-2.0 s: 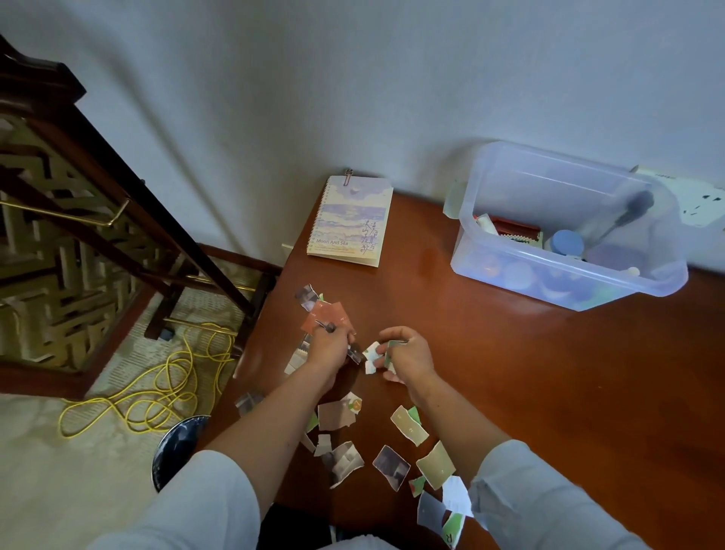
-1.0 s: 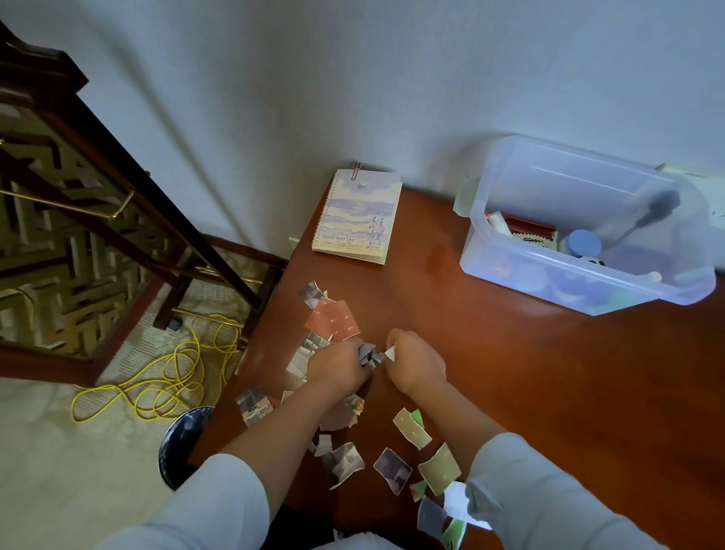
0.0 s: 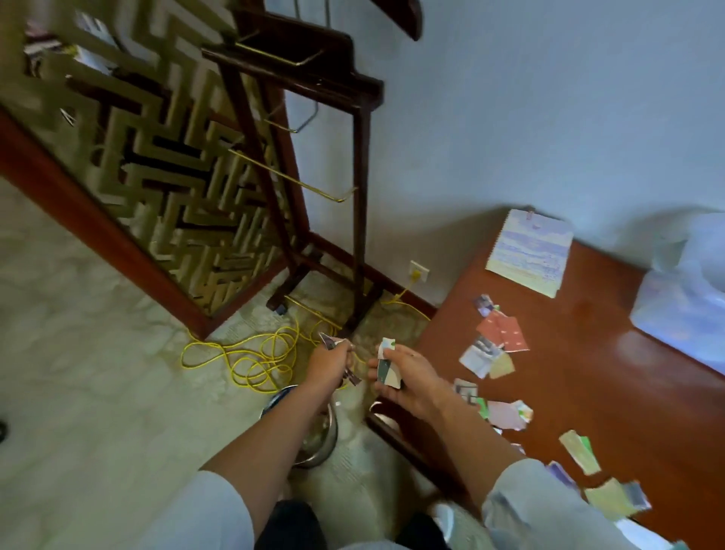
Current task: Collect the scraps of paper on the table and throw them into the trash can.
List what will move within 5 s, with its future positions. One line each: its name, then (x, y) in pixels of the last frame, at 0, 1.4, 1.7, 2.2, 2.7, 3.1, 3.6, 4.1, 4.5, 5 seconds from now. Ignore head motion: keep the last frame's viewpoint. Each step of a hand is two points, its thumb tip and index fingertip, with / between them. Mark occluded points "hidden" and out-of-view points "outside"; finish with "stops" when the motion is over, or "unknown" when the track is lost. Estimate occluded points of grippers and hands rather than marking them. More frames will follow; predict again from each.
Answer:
bunch of dark printed paper scraps: (333, 344) (278, 401) hidden hidden hidden hidden hidden hidden hidden hidden
bunch of white and green paper scraps: (389, 365) (298, 425) (298, 425) (298, 425) hidden hidden hidden hidden hidden hidden
red patterned paper scraps: (503, 331) (503, 331) (503, 331) (503, 331) (503, 331) (496, 327) (492, 334) (481, 304) hidden hidden
left hand: (349, 346)/(353, 354) (275, 402)/(276, 391) (270, 379)/(280, 372) (347, 322)/(354, 316) (463, 316)/(469, 309) (489, 317)/(496, 303) (497, 323)/(497, 310) (481, 277)/(493, 288) (486, 309)/(483, 292) (487, 312)/(485, 295)
right hand: (382, 352)/(377, 351) (300, 396)/(294, 400) (294, 385)/(297, 374) (376, 340)/(374, 327) (498, 328)/(501, 324) (502, 325)/(506, 304) (508, 323)/(508, 314) (529, 310)/(518, 305) (502, 309)/(494, 301) (496, 309)/(493, 306)

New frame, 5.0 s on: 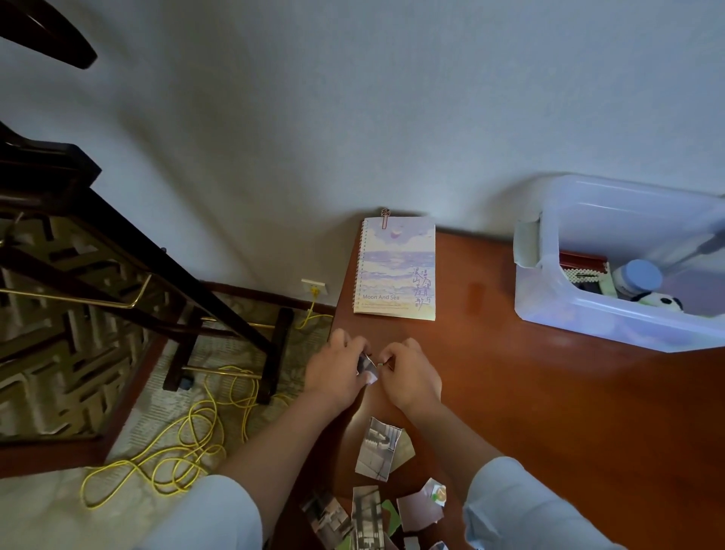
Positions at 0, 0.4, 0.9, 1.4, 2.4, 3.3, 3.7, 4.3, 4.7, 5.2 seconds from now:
grey and white printed paper scrap: (377, 449) (377, 449) (377, 449) (377, 449) (375, 458) (349, 443) hidden hidden hidden hidden
striped photo paper scrap: (367, 516) (367, 516) (367, 516) (367, 516) (367, 516) (367, 516) (367, 516) (374, 520) (330, 501) hidden
left hand: (373, 372)/(366, 349) (366, 378)/(377, 353) (366, 380)/(366, 366) (359, 372)/(362, 376) (376, 449)/(367, 431) (343, 423)/(362, 423) (382, 475)/(367, 473) (375, 502)/(369, 495) (334, 474)/(342, 470) (337, 536)/(327, 495)
right hand: (381, 362)/(378, 359) (387, 362)/(389, 363) (398, 384)/(402, 377) (407, 395)/(386, 390) (401, 470)/(392, 432) (401, 458)/(397, 439) (397, 458)/(403, 436) (393, 461)/(399, 463) (397, 491)/(391, 487) (355, 531)/(358, 461)

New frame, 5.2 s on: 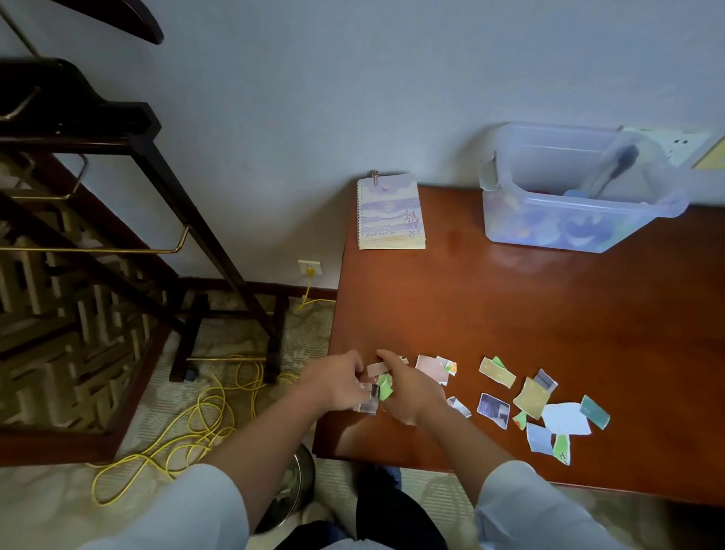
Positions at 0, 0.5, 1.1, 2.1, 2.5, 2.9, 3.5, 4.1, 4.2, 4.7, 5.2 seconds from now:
red patterned paper scraps: hidden hidden (366, 365) (223, 439) (243, 481) (264, 479) (278, 478) stops
dark photo paper scrap: (367, 399) (371, 399) (357, 373) (203, 457) hidden hidden hidden hidden hidden hidden hidden
left hand: (373, 392)/(359, 372) (366, 402)/(357, 375) (361, 372)/(355, 377) (204, 454)/(211, 472) (227, 482)/(224, 496) (256, 480)/(259, 489) (221, 482)/(233, 485) (233, 441)/(233, 443) (255, 428)/(257, 429) (393, 406)/(395, 411) (528, 416)/(532, 419)
right hand: (384, 398)/(379, 351) (390, 396)/(390, 377) (382, 382)/(397, 390) (237, 452)/(237, 453) (249, 469)/(253, 467) (265, 473)/(267, 477) (248, 465)/(245, 469) (257, 427)/(248, 429) (278, 419)/(268, 419) (423, 421)/(417, 410) (563, 438)/(561, 427)

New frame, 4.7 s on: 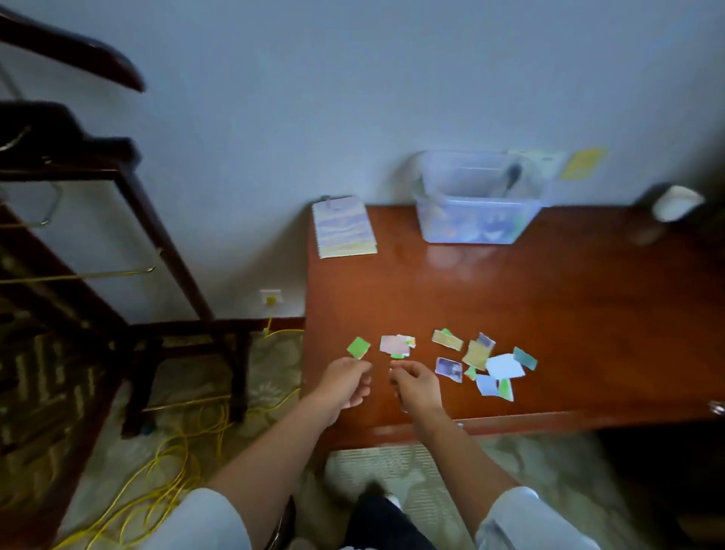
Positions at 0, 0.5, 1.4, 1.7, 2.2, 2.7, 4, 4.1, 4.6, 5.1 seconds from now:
large white paper scrap: (504, 366) (504, 366) (504, 366) (513, 365) (503, 335) (497, 366) hidden hidden (470, 347) (463, 343)
green and white paper scrap: (505, 389) (505, 389) (505, 389) (505, 389) (505, 389) (504, 368) (499, 370) stops
grey-blue paper scrap: (487, 386) (487, 386) (487, 386) (487, 386) (487, 386) (493, 376) (477, 355) (476, 358) hidden hidden
left hand: (367, 365)/(370, 369) (474, 355)/(477, 358) (511, 366)/(499, 345) (502, 356)/(502, 343) (489, 330)/(496, 329) (529, 361)/(490, 361) (489, 355)/(495, 340) (485, 350)/(491, 339) (484, 347)/(463, 341) (473, 345)/(473, 348)
right hand: (394, 375)/(387, 367) (503, 370)/(500, 363) (521, 357)/(518, 346) (525, 355)/(520, 342) (516, 348)/(518, 349) (514, 371)/(500, 352) (514, 366)/(506, 358) (515, 367)/(506, 361) (515, 366)/(501, 363) (512, 367)/(501, 357)

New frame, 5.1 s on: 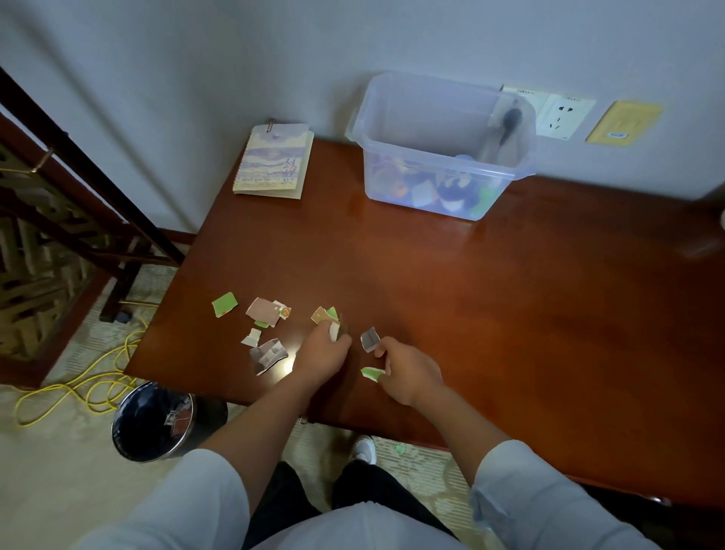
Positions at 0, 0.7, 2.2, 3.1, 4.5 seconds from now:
large white paper scrap: (334, 331) hidden (321, 348) (258, 352) (265, 340)
large tan paper scrap: (348, 330) (335, 319) hidden hidden hidden
small grey paper scrap: (370, 339) (370, 339) (370, 339) (310, 351) (306, 355)
left hand: (345, 336)/(342, 340) (328, 323)/(331, 323) (332, 350)/(325, 354) (278, 350)/(258, 341) (274, 348)/(274, 349)
right hand: (384, 373)/(378, 358) (373, 372)/(371, 364) (368, 332)/(373, 328) (309, 354)/(321, 342) (322, 354)/(312, 344)

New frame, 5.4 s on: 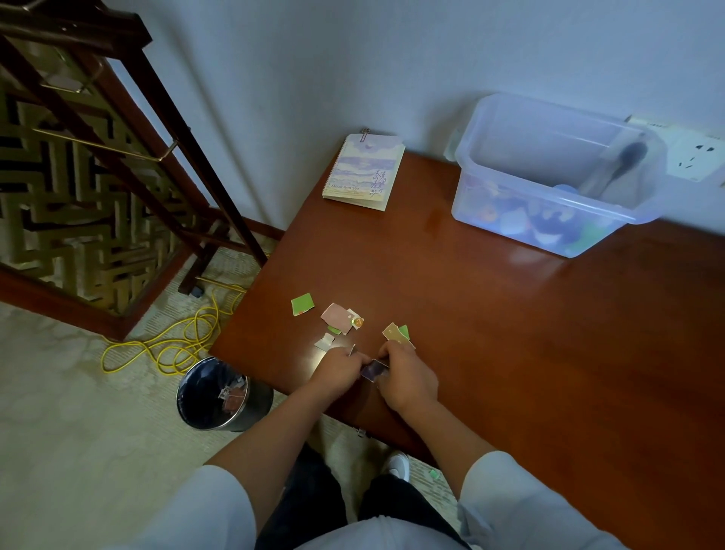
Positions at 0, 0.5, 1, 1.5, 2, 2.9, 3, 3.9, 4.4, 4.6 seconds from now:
large white paper scrap: hidden hidden (391, 340) (360, 324) (345, 325) (319, 327) (317, 331) (320, 338) (297, 300) (297, 300)
narrow tan paper scrap: (394, 335) (394, 335) (401, 351) (366, 323) hidden hidden hidden hidden hidden hidden
left hand: (367, 361)/(369, 370) (368, 334)/(381, 341) (402, 351)/(390, 332) (370, 328)/(364, 331) (356, 335)/(371, 332) (328, 330)/(326, 326) (332, 337)/(322, 324) (330, 342)/(324, 335) (302, 301)/(302, 300) (301, 303)/(297, 289)
right hand: (380, 370)/(380, 354) (408, 349)/(410, 345) (425, 340)/(416, 335) (399, 339)/(404, 329) (394, 336)/(406, 332) (370, 333)/(368, 323) (365, 327)/(364, 324) (344, 327)/(343, 323) (336, 321)/(358, 314) (339, 320)/(349, 315)

